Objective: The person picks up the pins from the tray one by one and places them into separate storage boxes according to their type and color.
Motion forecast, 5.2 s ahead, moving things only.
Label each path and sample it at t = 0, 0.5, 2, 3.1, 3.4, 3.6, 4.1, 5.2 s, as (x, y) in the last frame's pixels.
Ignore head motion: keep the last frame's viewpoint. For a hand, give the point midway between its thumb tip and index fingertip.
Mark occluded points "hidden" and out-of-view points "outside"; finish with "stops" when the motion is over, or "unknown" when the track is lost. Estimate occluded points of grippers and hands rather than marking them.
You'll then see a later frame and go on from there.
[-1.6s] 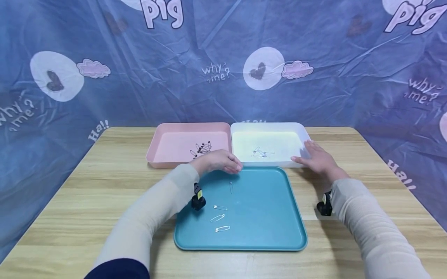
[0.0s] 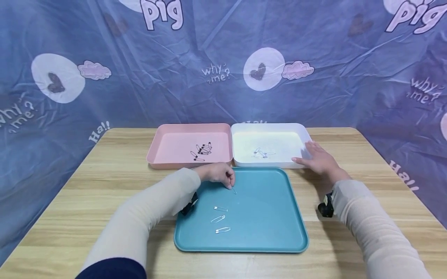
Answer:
left hand: (236, 188) (239, 183) (262, 146) (261, 147) (261, 146) (261, 145) (258, 147) (233, 168)

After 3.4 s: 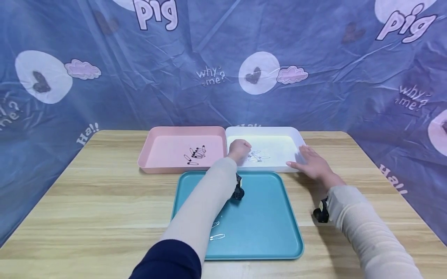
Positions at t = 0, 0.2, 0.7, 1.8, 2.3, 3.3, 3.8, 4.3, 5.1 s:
left hand: (255, 149) (255, 148) (253, 150) (228, 172) (219, 192) (215, 212) (214, 214) (214, 204) (237, 166)

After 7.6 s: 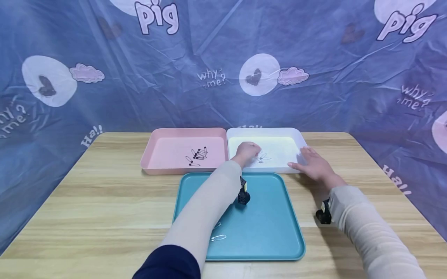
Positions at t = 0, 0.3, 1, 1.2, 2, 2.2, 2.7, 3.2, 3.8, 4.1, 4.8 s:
small silver safety pin: (217, 226) (217, 226) (217, 226) (217, 226) (217, 226) (217, 226) (217, 226) (217, 226) (216, 225) (217, 227) (230, 186)
left hand: (265, 151) (263, 150) (249, 161) (245, 164) (225, 190) (222, 197) (218, 211) (218, 222) (216, 229) (216, 229) (230, 189)

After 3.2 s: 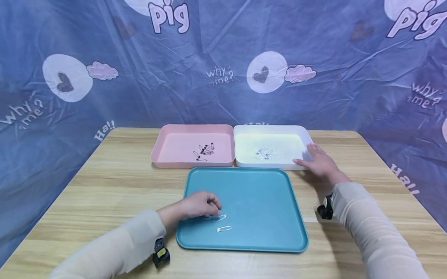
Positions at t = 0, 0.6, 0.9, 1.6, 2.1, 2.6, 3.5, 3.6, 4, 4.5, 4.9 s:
small silver safety pin: (220, 217) (222, 217) (222, 219) (236, 181) hidden hidden hidden hidden hidden hidden hidden
left hand: (224, 215) (222, 221) (222, 221) (236, 184) (249, 163) (262, 151) (254, 148) (253, 149) (255, 151) (260, 148) (260, 152)

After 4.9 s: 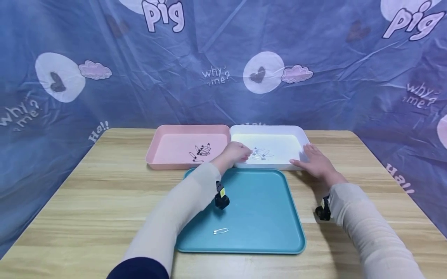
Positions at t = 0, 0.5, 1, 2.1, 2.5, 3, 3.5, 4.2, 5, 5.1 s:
small silver safety pin: (221, 231) (221, 231) (221, 231) (221, 231) (223, 230) (224, 228) (228, 207) hidden hidden hidden
left hand: (257, 153) (250, 166) (243, 183) (227, 231) (225, 235) (225, 230) (234, 205) (254, 164) (260, 152) (260, 153)

